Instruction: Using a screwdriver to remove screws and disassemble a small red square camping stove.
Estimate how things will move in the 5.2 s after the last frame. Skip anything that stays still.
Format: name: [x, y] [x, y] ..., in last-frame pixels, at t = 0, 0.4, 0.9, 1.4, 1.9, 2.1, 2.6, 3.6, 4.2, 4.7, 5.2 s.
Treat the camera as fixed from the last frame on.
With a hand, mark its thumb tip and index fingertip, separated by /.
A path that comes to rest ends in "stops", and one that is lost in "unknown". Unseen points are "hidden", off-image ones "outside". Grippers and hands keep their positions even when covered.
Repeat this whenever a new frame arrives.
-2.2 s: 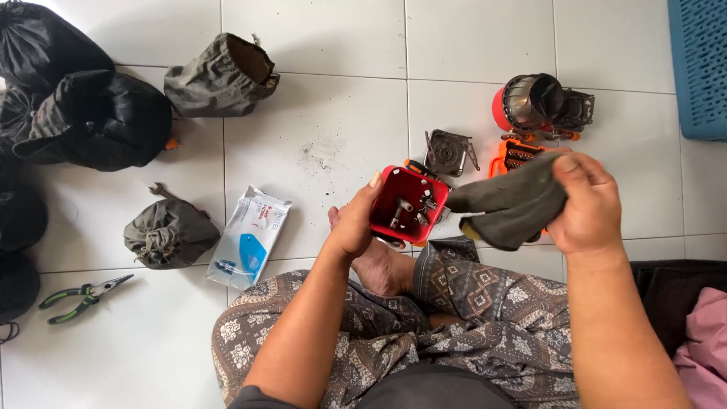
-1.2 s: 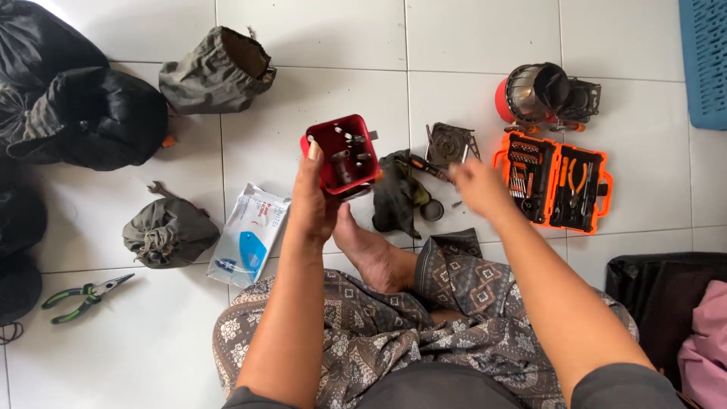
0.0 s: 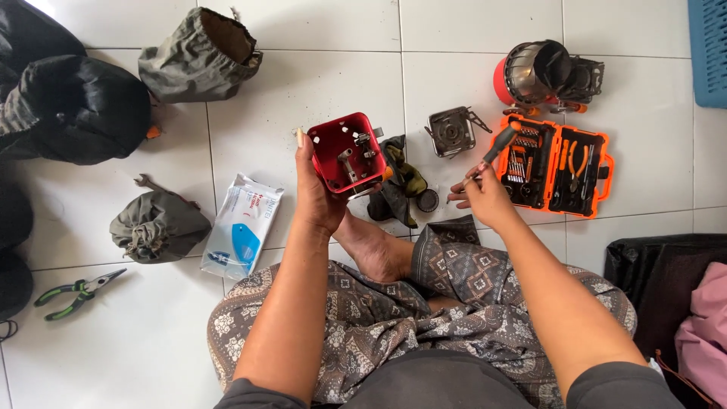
red square camping stove: [346, 153] [359, 157] [366, 170] [394, 186] [376, 169] [347, 155] [346, 152] [316, 145] [324, 145] stops
dark olive cloth: [398, 189] [398, 189] [398, 189] [398, 189] [398, 189] [398, 189] [398, 189] [398, 189] [387, 185] [377, 198] [377, 198]
black and orange screwdriver: [495, 149] [463, 162] [434, 173] [445, 194] [420, 206] [411, 192] [414, 189] [365, 166] [373, 172] [380, 175] [380, 175]
small metal screwdriver bit: [448, 195] [448, 195] hidden hidden hidden hidden hidden hidden hidden hidden [442, 179]
left hand: [293, 133]/[341, 131] [328, 137]/[341, 132] [355, 140]/[348, 139] [352, 160]/[381, 170] [329, 143]/[373, 139] [293, 146]/[337, 131] [289, 143]/[335, 132] [260, 131]/[301, 121] [267, 129]/[312, 121] [275, 140]/[315, 129] [271, 130]/[313, 122]
right hand: [468, 179]/[469, 175] [467, 192]/[461, 192] [450, 200]/[453, 200] [440, 204]/[441, 201] [411, 218]/[409, 209] [422, 218]/[409, 211] [411, 192]/[415, 192] [391, 196]/[397, 192] [425, 184]/[435, 188] [434, 178]/[438, 167] [402, 192]/[400, 184]

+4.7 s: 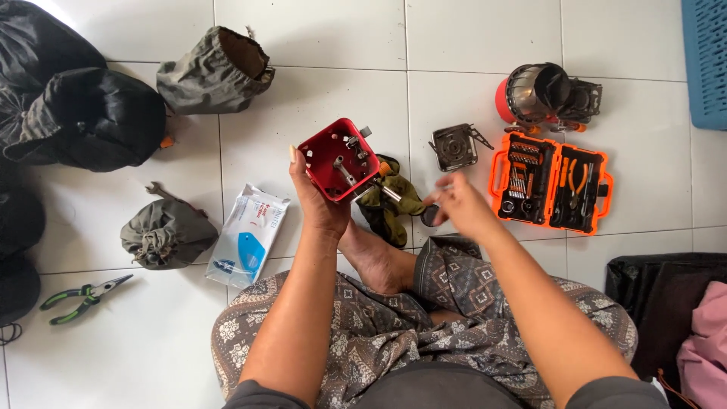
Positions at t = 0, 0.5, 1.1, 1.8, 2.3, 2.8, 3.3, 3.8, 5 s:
red square camping stove: [338, 160] [335, 162] [342, 165] [369, 174] [379, 180] [378, 180] [382, 183] [377, 187] [372, 178]
black and orange screwdriver: [385, 190] [386, 190] [399, 189] [480, 239] [435, 203] [424, 204] [427, 203] [445, 227] [391, 213]
left hand: [283, 154]/[322, 144] [281, 146]/[322, 138] [286, 154]/[334, 140] [311, 157]/[362, 134] [349, 163]/[382, 137] [354, 167]/[374, 139] [355, 173]/[377, 145] [329, 162]/[379, 141] [340, 154]/[362, 134]
right hand: [437, 193]/[440, 182] [406, 206]/[404, 198] [396, 199]/[400, 184] [468, 222]/[455, 202] [437, 216]/[428, 207] [432, 215]/[425, 208] [432, 214]/[424, 212] [451, 237]/[442, 224] [413, 220]/[413, 223]

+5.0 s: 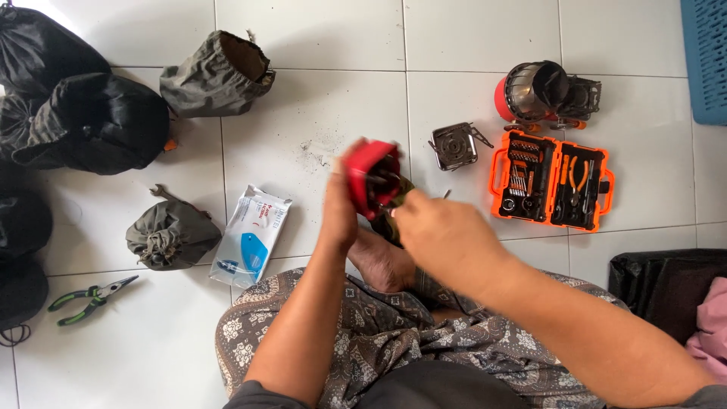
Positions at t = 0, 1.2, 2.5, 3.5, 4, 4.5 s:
black and orange screwdriver: [392, 211] [424, 214] [420, 209] [422, 213] [454, 206] [402, 211]
left hand: [341, 153]/[363, 133] [317, 153]/[385, 140] [316, 155]/[384, 148] [327, 153]/[391, 149] [320, 151]/[372, 134] [327, 167]/[348, 133]
right hand: [414, 219]/[414, 222] [441, 228]/[432, 214] [436, 220]/[427, 203] [442, 223]/[440, 218] [467, 215]/[460, 207] [410, 235]/[403, 218]

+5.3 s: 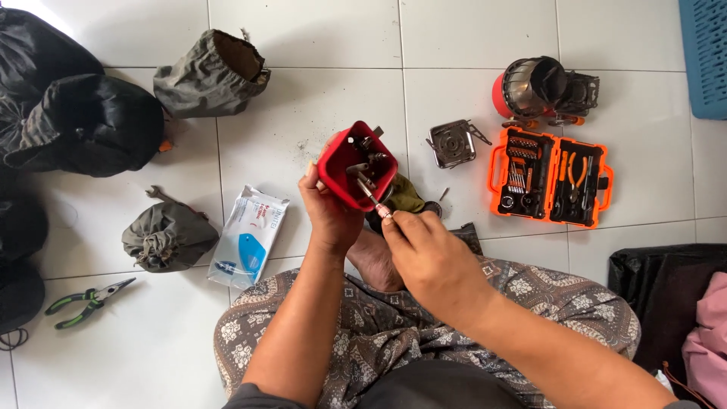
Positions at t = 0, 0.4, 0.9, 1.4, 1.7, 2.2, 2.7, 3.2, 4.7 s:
red square camping stove: [357, 167] [359, 170] [358, 171] [355, 168] [354, 170] [355, 169] [351, 169] [357, 170] [350, 187]
black and orange screwdriver: [384, 212] [387, 216] [387, 210] [382, 210] [381, 211] [379, 213] [375, 210] [379, 206] [427, 235]
left hand: [302, 166]/[338, 141] [297, 157]/[346, 143] [297, 156]/[344, 145] [298, 161]/[335, 150] [297, 155]/[336, 147] [301, 159]/[335, 149] [296, 160]/[332, 151] [304, 161]/[338, 156] [298, 155]/[356, 141]
right hand: [391, 237]/[385, 223] [400, 237]/[396, 228] [396, 231]/[394, 220] [389, 232]/[385, 224] [393, 229]/[385, 223] [384, 233]/[381, 227] [387, 227]/[377, 220] [387, 225]/[379, 217] [440, 247]/[431, 231]

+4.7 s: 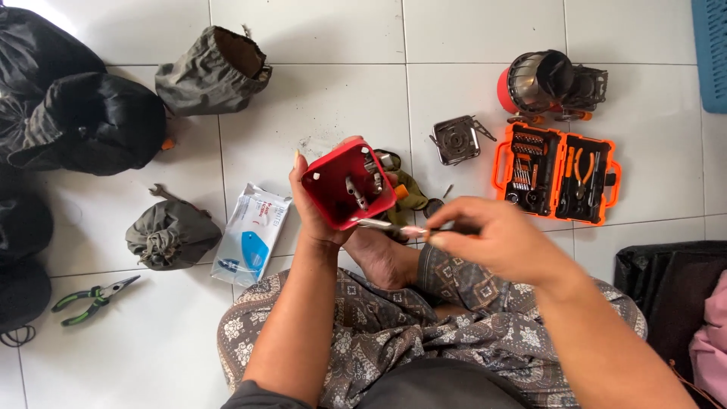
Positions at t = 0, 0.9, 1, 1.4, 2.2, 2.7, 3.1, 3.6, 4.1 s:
red square camping stove: [349, 184] [375, 195] [375, 195] [373, 197] [360, 168] [375, 185] [368, 191] [372, 194] [379, 196]
black and orange screwdriver: [426, 232] [424, 212] [421, 214] [430, 211] [392, 211] [401, 210] [423, 223] [408, 224] [412, 219]
left hand: [297, 153]/[355, 138] [332, 163]/[382, 148] [334, 171]/[381, 151] [333, 170]/[378, 149] [322, 168]/[332, 133] [340, 173]/[360, 142] [320, 163]/[372, 143] [325, 161]/[378, 146] [337, 156]/[388, 148]
right hand: [440, 244]/[430, 227] [442, 217]/[436, 208] [436, 215]/[439, 213] [438, 214]/[438, 214] [407, 230]/[400, 225] [422, 222]/[421, 230] [430, 230]/[435, 233] [420, 228]/[434, 242] [421, 222]/[433, 235]

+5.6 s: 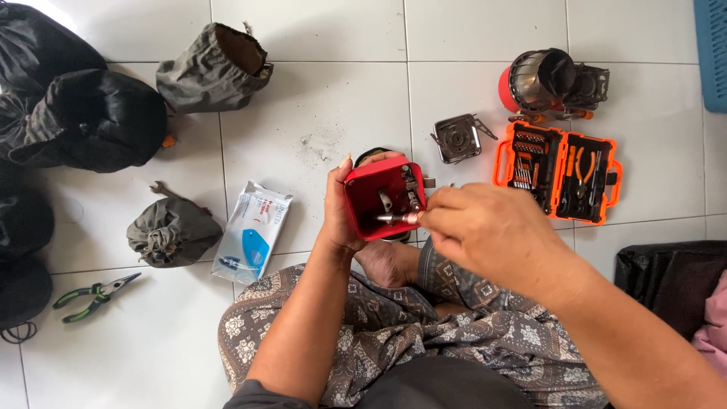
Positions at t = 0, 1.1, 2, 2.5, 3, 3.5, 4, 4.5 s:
red square camping stove: [385, 199] [379, 194] [372, 190] [376, 192] stops
black and orange screwdriver: [416, 218] [410, 228] [404, 229] [394, 219] stops
left hand: [347, 154]/[399, 149] [337, 159]/[391, 144] [326, 157]/[373, 143] [335, 157]/[376, 148] [335, 157]/[385, 146] [332, 155]/[388, 145] [331, 156]/[392, 149] [339, 167]/[388, 148]
right hand: [432, 219]/[433, 229] [425, 233]/[428, 240] [411, 243]/[411, 243] [402, 233]/[398, 229] [406, 226]/[403, 224] [402, 227]/[401, 223] [401, 225]/[399, 224] [400, 227]/[403, 231]

